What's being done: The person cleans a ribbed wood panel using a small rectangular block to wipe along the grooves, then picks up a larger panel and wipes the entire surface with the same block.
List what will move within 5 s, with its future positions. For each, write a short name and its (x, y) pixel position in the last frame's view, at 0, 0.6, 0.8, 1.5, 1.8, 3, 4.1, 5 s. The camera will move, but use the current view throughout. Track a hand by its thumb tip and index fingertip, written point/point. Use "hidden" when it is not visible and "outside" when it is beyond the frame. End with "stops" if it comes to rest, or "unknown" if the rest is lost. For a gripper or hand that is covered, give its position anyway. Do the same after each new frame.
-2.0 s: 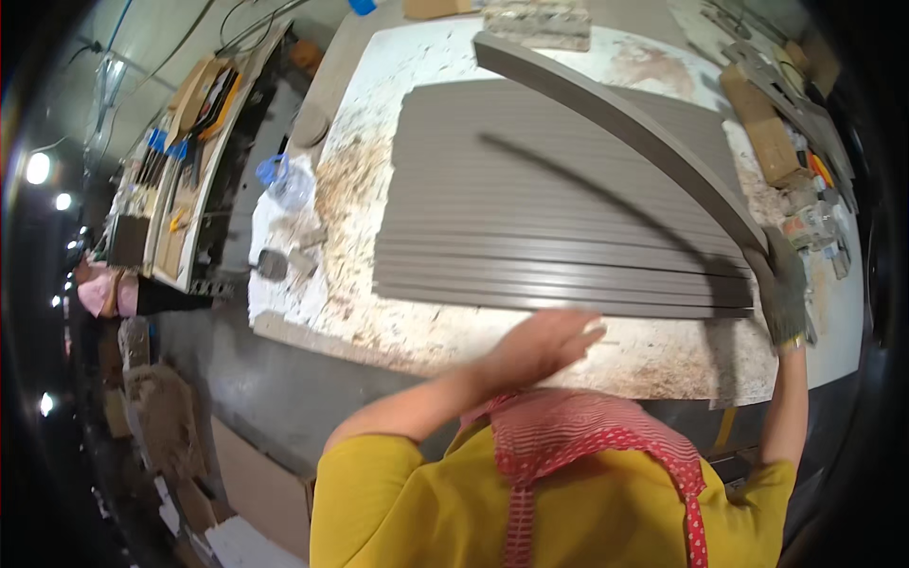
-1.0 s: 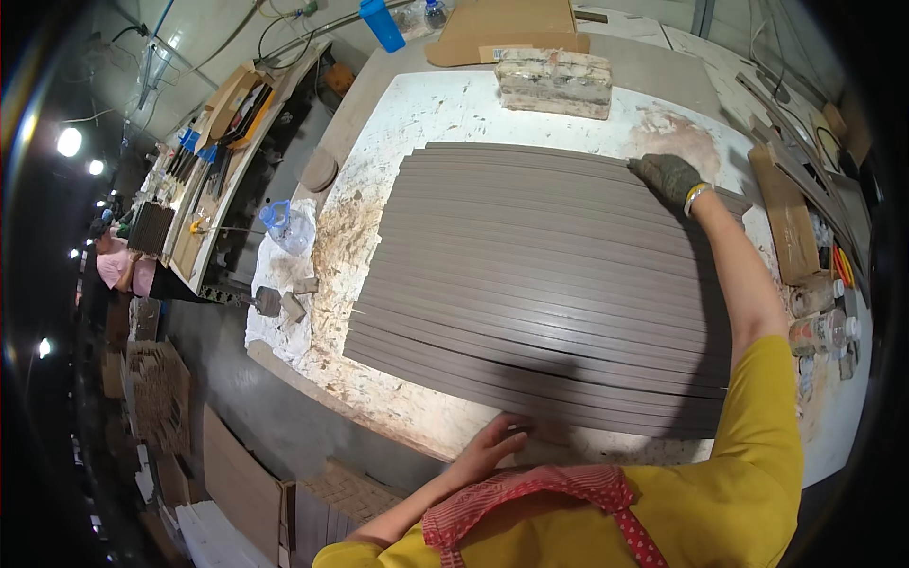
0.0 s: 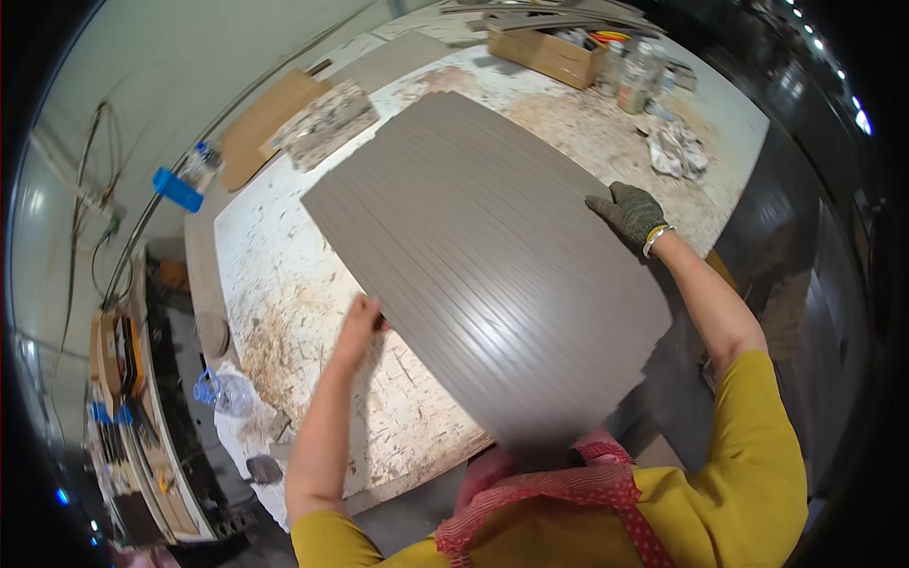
bunch of grey wood-grain strips: (490, 263) (441, 273) (434, 269) (457, 252) (453, 245) (462, 237) (444, 220) (424, 210)
left hand: (376, 294)/(381, 306) (347, 202)/(320, 207) (340, 211)/(309, 213) (379, 186)/(355, 202) (434, 146)/(406, 150) (307, 202)/(288, 186) (322, 177)/(309, 180) (278, 239)/(270, 234)
right hand: (590, 202)/(616, 203) (517, 404)/(531, 351) (544, 391)/(525, 360) (553, 315)/(536, 333) (516, 346)/(504, 365) (486, 99)/(489, 76) (469, 103)/(469, 80) (500, 85)/(503, 72)

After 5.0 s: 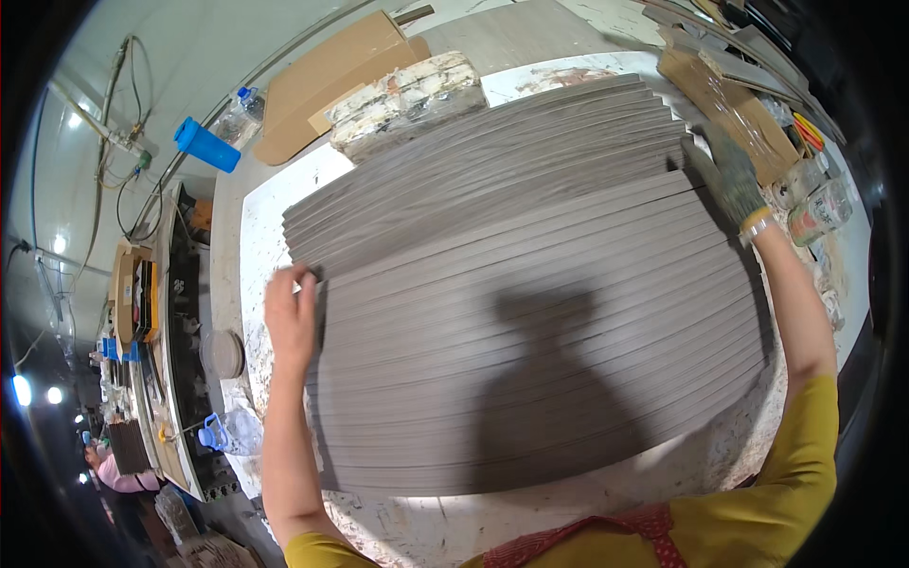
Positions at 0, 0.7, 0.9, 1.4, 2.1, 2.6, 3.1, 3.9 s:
bunch of grey wood-grain strips: (525, 284) (512, 297) (513, 296) (509, 299) (511, 315) (510, 318) (532, 307) (545, 341)
left hand: (312, 282)/(304, 268) (350, 282)/(318, 256) (348, 275)/(315, 248) (342, 385)/(328, 370) (318, 372)/(281, 349) (320, 499)/(307, 475) (357, 477)/(337, 462) (326, 510)/(309, 494)
right hand: (689, 147)/(694, 125) (670, 152)/(674, 119) (667, 146)/(672, 113) (731, 231)/(728, 216) (731, 211)/(735, 183) (766, 306)/(763, 286) (767, 310)/(764, 290) (780, 359)/(785, 341)

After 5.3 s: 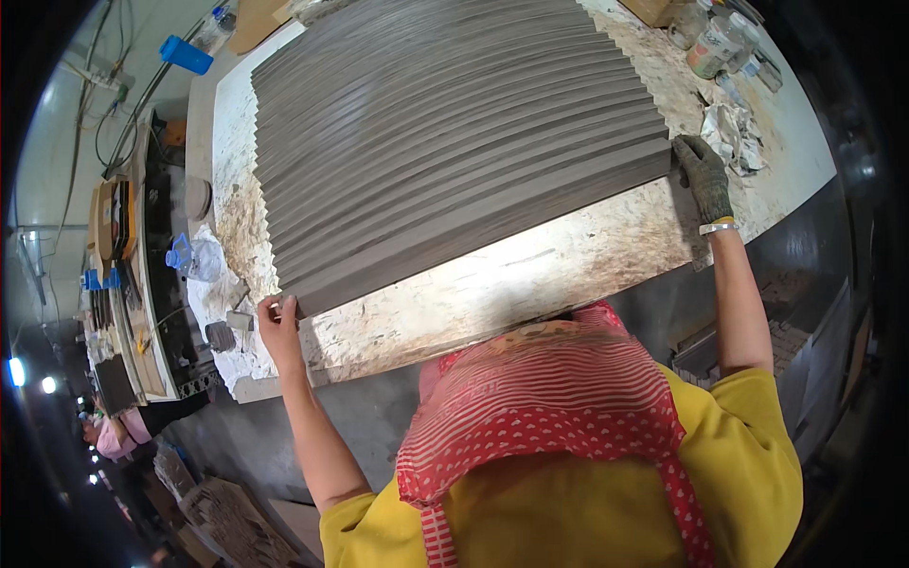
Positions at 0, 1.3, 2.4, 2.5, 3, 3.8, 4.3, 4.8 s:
bunch of grey wood-grain strips: (454, 128) (445, 135) (440, 108) (443, 103) (419, 126) (416, 142) (401, 140) (432, 138)
left hand: (291, 299)/(278, 293) (283, 275)/(282, 261) (412, 276)/(381, 242) (382, 288)/(347, 258) (345, 301)/(308, 272) (336, 292)/(285, 277) (341, 287)/(303, 271) (300, 290)/(292, 274)
right hand: (677, 140)/(675, 143) (666, 124)/(668, 106) (665, 120)/(669, 103) (670, 117)/(672, 102) (647, 113)/(665, 89) (609, 152)/(617, 130) (532, 246)/(536, 213) (507, 262)/(519, 227)

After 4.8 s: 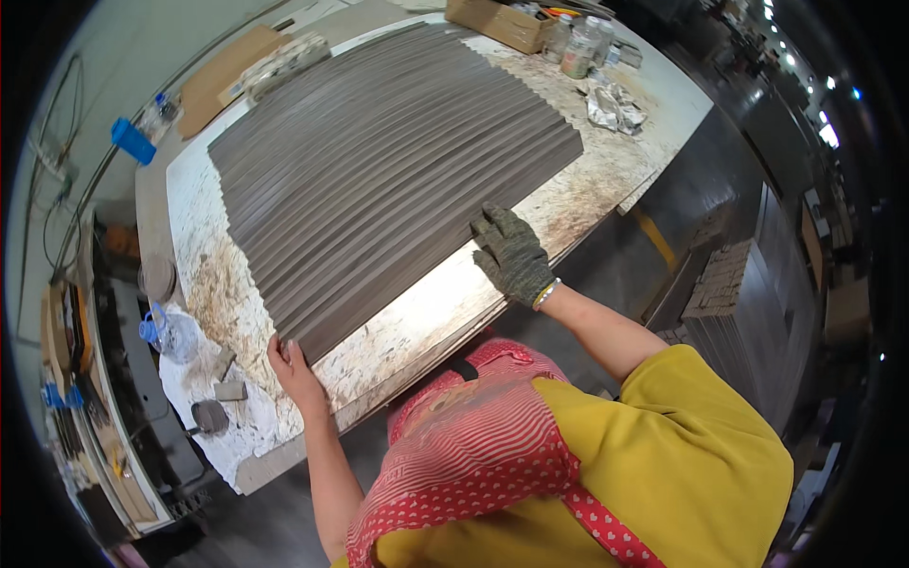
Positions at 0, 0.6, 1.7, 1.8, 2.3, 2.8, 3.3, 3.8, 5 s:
bunch of grey wood-grain strips: (391, 170) (394, 166) (409, 162) (396, 167) (343, 179) stops
small rectangular grey wiping block: (230, 390) (230, 390) (230, 390) (230, 390) (230, 390) (232, 387) (233, 384) (230, 394) (198, 393)
left hand: (290, 343)/(275, 334) (280, 347)/(270, 337) (278, 348)/(271, 342) (274, 357)/(269, 354) (275, 378)/(274, 379) (192, 440)/(193, 448) (195, 427)/(194, 437) (188, 434)/(188, 438) (178, 419)/(187, 430)
right hand: (478, 255)/(479, 221) (473, 257)/(475, 223) (487, 262)/(483, 224) (491, 258)/(488, 222) (403, 261)/(389, 245) (240, 401)/(233, 387) (250, 394)/(237, 375) (234, 403)/(236, 383) (211, 390)/(197, 385)

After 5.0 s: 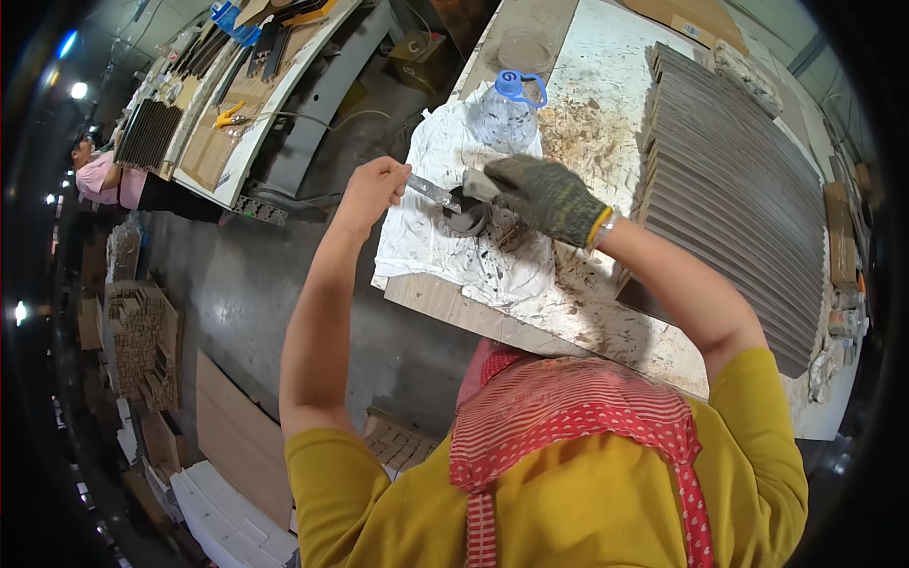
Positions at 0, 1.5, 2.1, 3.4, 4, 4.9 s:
small rectangular grey wiping block: (484, 186) (484, 222) (496, 225) (492, 218) (486, 234) (477, 173)
narrow metal scraper: (430, 190) (456, 239) (483, 236) (460, 232) (449, 220) (470, 218)
left hand: (409, 168)/(404, 187) (427, 250)/(433, 256) (453, 251)/(454, 255) (436, 254)/(439, 259) (423, 239)/(428, 247) (454, 229)/(448, 231)
right hand: (501, 201)/(487, 177) (492, 219)/(483, 228) (517, 220)/(500, 227) (511, 217)/(498, 220) (508, 231)/(490, 237) (492, 182)/(490, 162)

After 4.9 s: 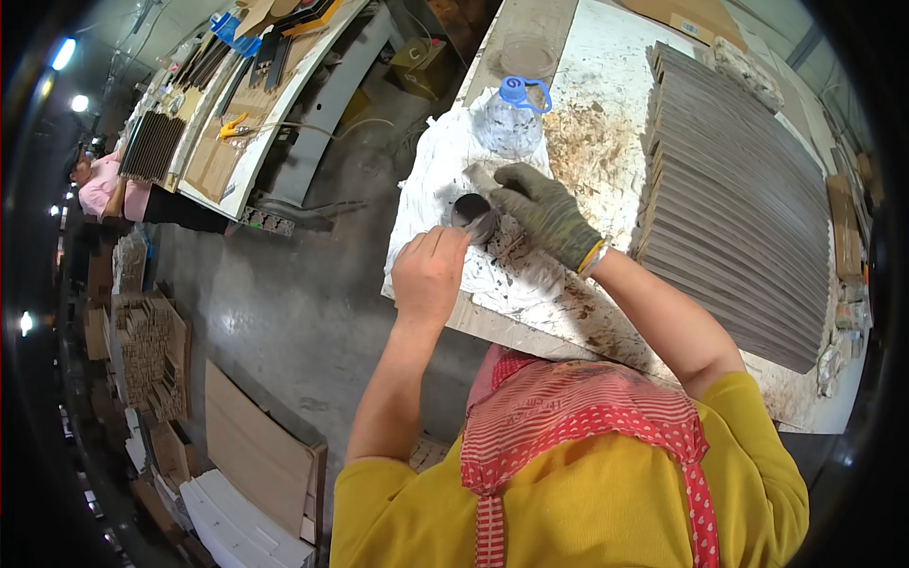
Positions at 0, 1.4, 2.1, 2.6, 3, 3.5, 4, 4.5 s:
small rectangular grey wiping block: (484, 182) (651, 283) (701, 288) (756, 317) (767, 314) (729, 308) (766, 317) (813, 349)
left hand: (463, 238)/(457, 240) (613, 300)/(607, 269) (618, 301)/(603, 286) (613, 299)/(600, 285) (606, 296)/(592, 281) (595, 294)/(582, 272) (586, 289)/(574, 254) (569, 282)/(561, 246)
right hand: (499, 190)/(496, 170) (654, 308)/(666, 280) (694, 302)/(711, 282) (744, 325)/(761, 308) (755, 330)/(768, 314) (720, 334)/(741, 307) (761, 336)/(769, 319) (800, 359)/(817, 345)

